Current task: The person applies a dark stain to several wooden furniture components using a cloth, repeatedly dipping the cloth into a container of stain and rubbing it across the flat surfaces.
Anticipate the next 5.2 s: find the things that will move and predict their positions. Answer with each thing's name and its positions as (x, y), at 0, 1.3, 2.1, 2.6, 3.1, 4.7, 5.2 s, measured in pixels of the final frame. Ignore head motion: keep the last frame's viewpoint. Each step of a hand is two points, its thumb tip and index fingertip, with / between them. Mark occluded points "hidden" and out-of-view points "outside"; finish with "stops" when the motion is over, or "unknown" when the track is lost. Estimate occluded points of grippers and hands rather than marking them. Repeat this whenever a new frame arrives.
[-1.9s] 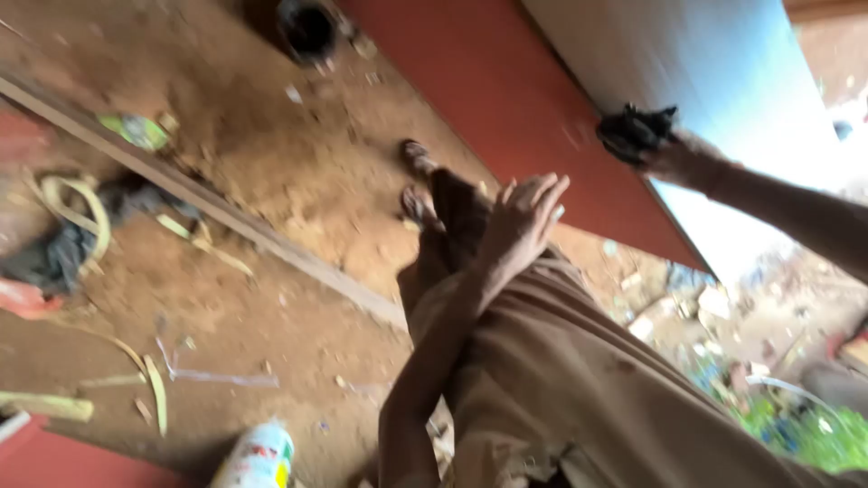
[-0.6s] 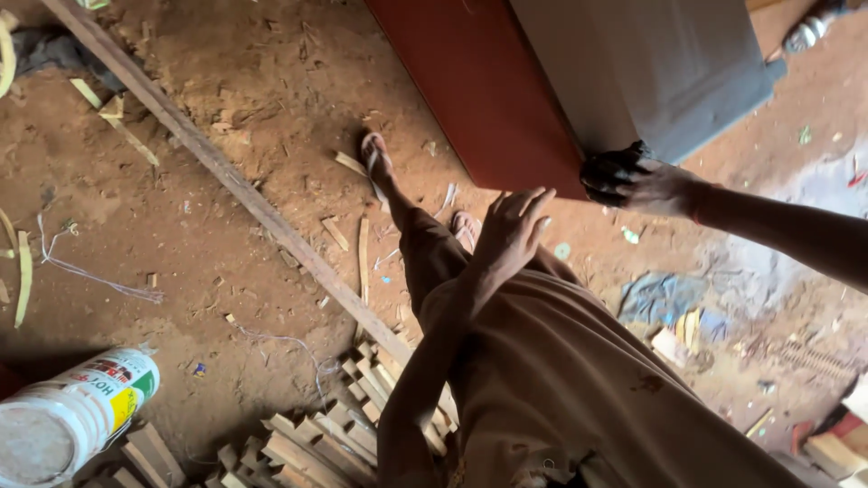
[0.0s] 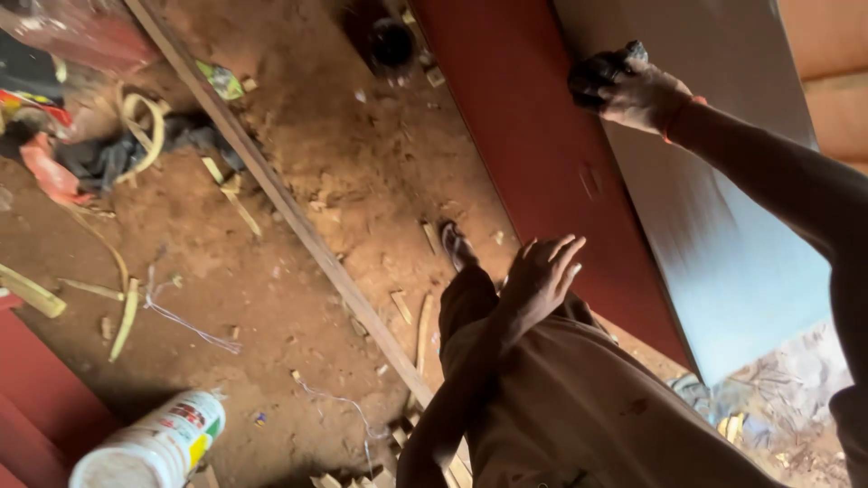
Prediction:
dark stain-soaked cloth: (599, 77) outside outside outside outside hidden (741, 115)
left hand: (578, 266)/(580, 237) outside outside outside outside (572, 174)/(588, 158) (674, 287)/(683, 266)
right hand: (620, 103)/(593, 99) outside unknown

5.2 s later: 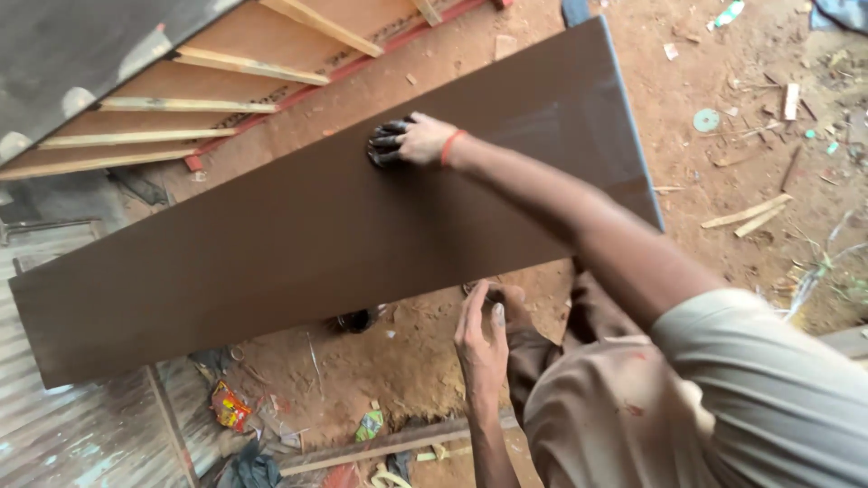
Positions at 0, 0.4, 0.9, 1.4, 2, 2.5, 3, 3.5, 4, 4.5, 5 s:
dark stain-soaked cloth: (388, 144) (600, 127) (578, 41) (671, 246) (447, 264) (392, 181) (302, 233) (112, 326) (112, 285) (400, 216) hidden
left hand: (496, 306)/(484, 283) (544, 299)/(531, 275) (576, 294)/(564, 267) (557, 304)/(542, 278) (427, 356)/(413, 339) (326, 409)/(309, 393) (231, 391)/(224, 378) (138, 394)/(128, 382) (106, 369)/(96, 353) (184, 334)/(185, 312) (234, 322)/(237, 305)
right hand: (401, 154)/(379, 162) (619, 153)/(576, 130) (629, 44)/(591, 48) (712, 261)/(647, 253) (474, 292)/(433, 276) (413, 200)/(417, 200) (328, 261)/(307, 249) (141, 327)/(119, 341) (130, 302)/(106, 293) (393, 243)/(389, 216) (566, 160)/(573, 163)

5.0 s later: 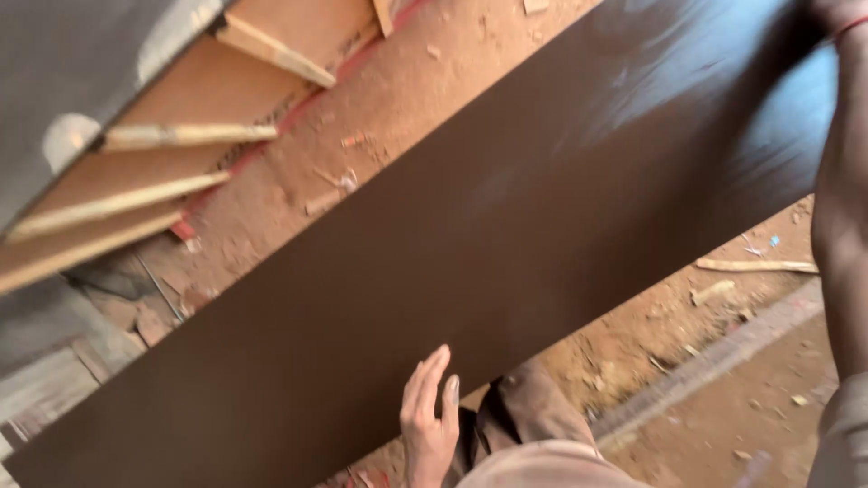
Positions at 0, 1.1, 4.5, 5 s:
dark stain-soaked cloth: hidden (103, 487) (696, 204) hidden
left hand: (450, 382)/(443, 357) outside (629, 300)/(615, 264) (578, 306)/(560, 277)
right hand: (772, 38)/(783, 39) (127, 472)/outside (725, 247)/(715, 247) unknown

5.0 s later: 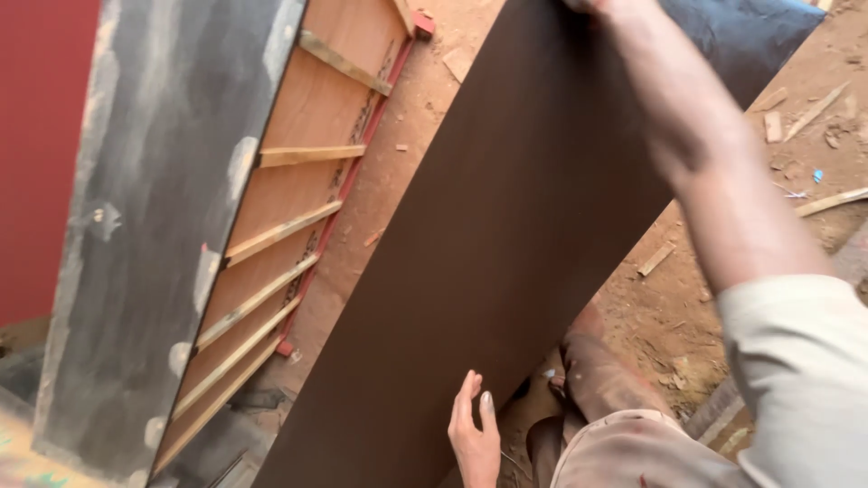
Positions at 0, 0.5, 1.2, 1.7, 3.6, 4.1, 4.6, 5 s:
dark stain-soaked cloth: hidden hidden (336, 336) outside (623, 373) (542, 380) (531, 359) (638, 425)
round open can of dark stain: (515, 378) (515, 378) (515, 378) (515, 378) (515, 378) (515, 378) (516, 370) (623, 433)
left hand: (484, 388)/(470, 365) (473, 387)/(461, 364) outside/(360, 480) outside outside/(510, 466) outside/(506, 472) (505, 460)/(508, 442) outside/(590, 474)

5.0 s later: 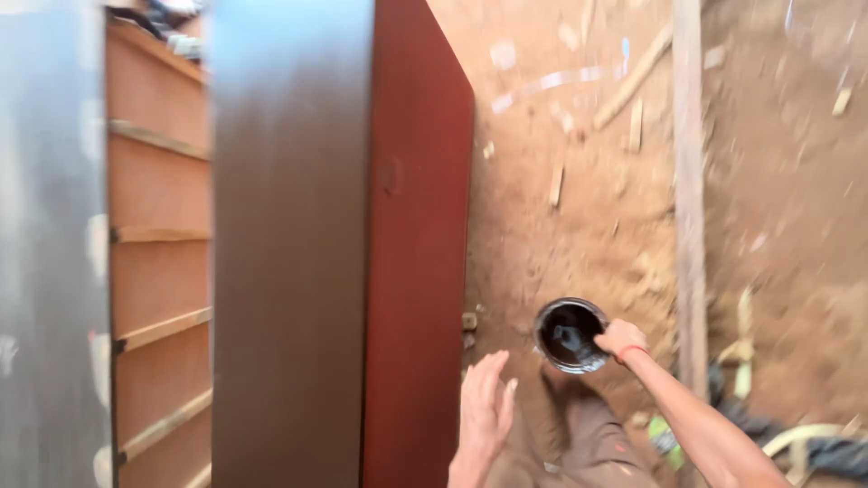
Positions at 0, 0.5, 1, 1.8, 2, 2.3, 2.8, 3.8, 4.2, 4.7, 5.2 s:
dark stain-soaked cloth: (606, 335) (765, 185) outside outside outside outside outside outside outside (359, 107) outside
round open can of dark stain: (571, 335) (685, 162) outside outside outside outside outside outside outside outside outside
left hand: (512, 384)/(503, 357) (567, 146)/(554, 107) outside outside outside outside outside outside outside outside outside
right hand: (597, 338)/(607, 335) (731, 170)/(763, 172) outside outside outside outside outside outside outside (337, 79)/(341, 93) outside

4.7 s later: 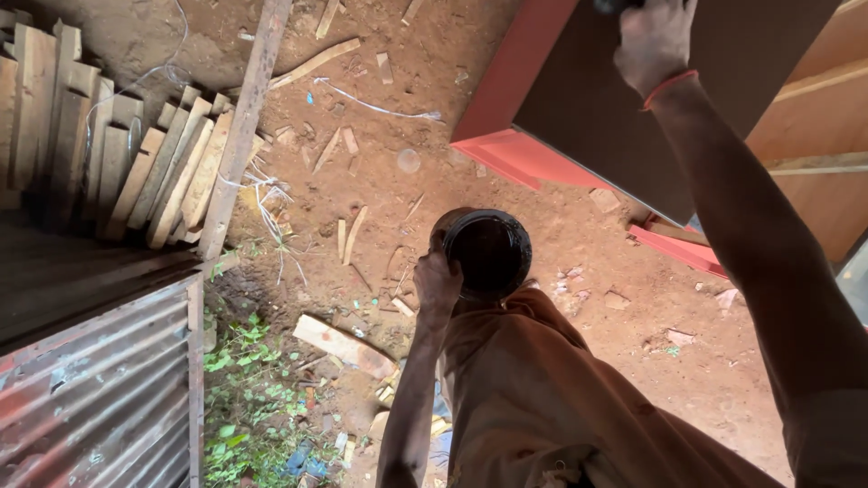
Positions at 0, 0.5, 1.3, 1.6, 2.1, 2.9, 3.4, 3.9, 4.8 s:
dark stain-soaked cloth: (614, 5) (606, 227) (764, 451) (745, 432) (807, 433) outside hidden hidden hidden
round open can of dark stain: (484, 253) (504, 259) (733, 416) (783, 463) (845, 466) outside outside outside outside
left hand: (451, 262)/(438, 231) (473, 257)/(465, 225) (725, 387)/(755, 370) (784, 430)/(815, 424) (845, 436)/outside outside outside outside outside
right hand: (618, 59)/(622, 45) (591, 239)/(587, 202) (756, 452)/(769, 440) (737, 435)/(734, 436) (798, 434)/(794, 429) outside outside outside outside

